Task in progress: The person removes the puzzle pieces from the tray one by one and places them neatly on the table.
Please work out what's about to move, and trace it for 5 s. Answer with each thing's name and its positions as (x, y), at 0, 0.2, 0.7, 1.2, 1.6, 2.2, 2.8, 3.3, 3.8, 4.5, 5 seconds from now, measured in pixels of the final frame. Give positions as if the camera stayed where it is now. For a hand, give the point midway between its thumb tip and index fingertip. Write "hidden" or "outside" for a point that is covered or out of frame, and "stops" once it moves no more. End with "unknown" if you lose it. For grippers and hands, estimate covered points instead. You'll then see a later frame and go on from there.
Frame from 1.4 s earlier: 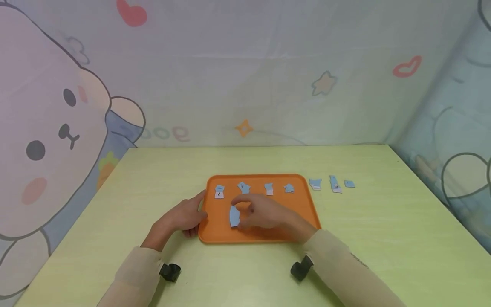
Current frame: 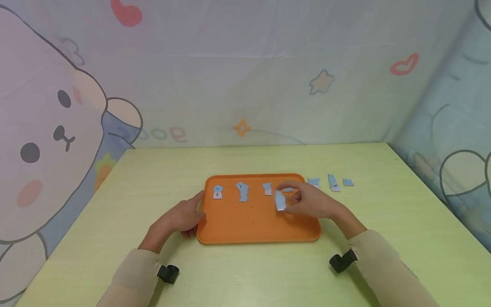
long tapered blue puzzle piece: (280, 200) (285, 199) (291, 197) (297, 196) (306, 193) (316, 191) (328, 188) (338, 185) (347, 186) (357, 186) (363, 184)
right hand: (275, 198) (280, 197) (287, 194) (293, 193) (300, 192) (312, 190) (323, 186) (333, 184) (340, 185) (349, 184) (354, 182)

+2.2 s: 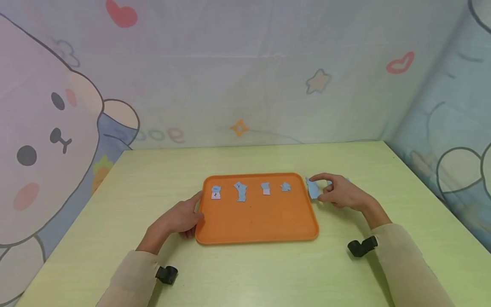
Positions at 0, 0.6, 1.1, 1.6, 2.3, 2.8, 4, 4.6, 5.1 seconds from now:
long tapered blue puzzle piece: (314, 190) (326, 187) (336, 184) (344, 185) (355, 185) (361, 183) stops
right hand: (310, 189) (321, 185) (331, 183) (337, 184) (347, 183) (352, 181) stops

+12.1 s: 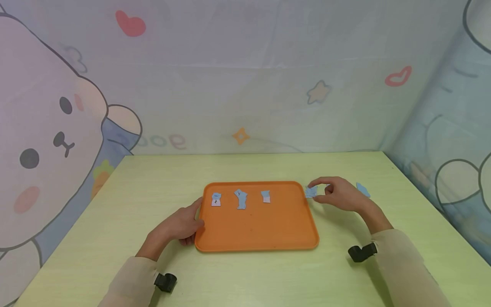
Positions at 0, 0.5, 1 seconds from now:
small jagged blue puzzle piece: (310, 193) (317, 199) (319, 206)
right hand: (306, 192) (313, 197) (313, 203)

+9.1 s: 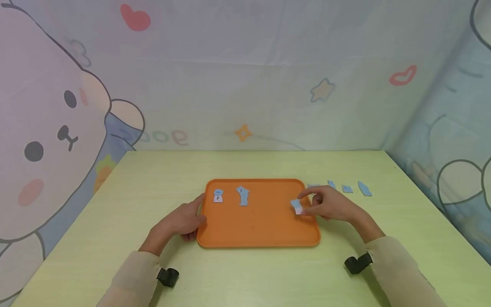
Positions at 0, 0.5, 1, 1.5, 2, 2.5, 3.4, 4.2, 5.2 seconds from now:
short blue and white puzzle piece: (297, 206) (305, 205) (309, 204) (315, 203) (324, 203) (330, 205) (337, 205) (339, 206) (341, 208)
right hand: (296, 204) (303, 202) (307, 201) (313, 200) (322, 200) (327, 202) (333, 202) (335, 202) (322, 192)

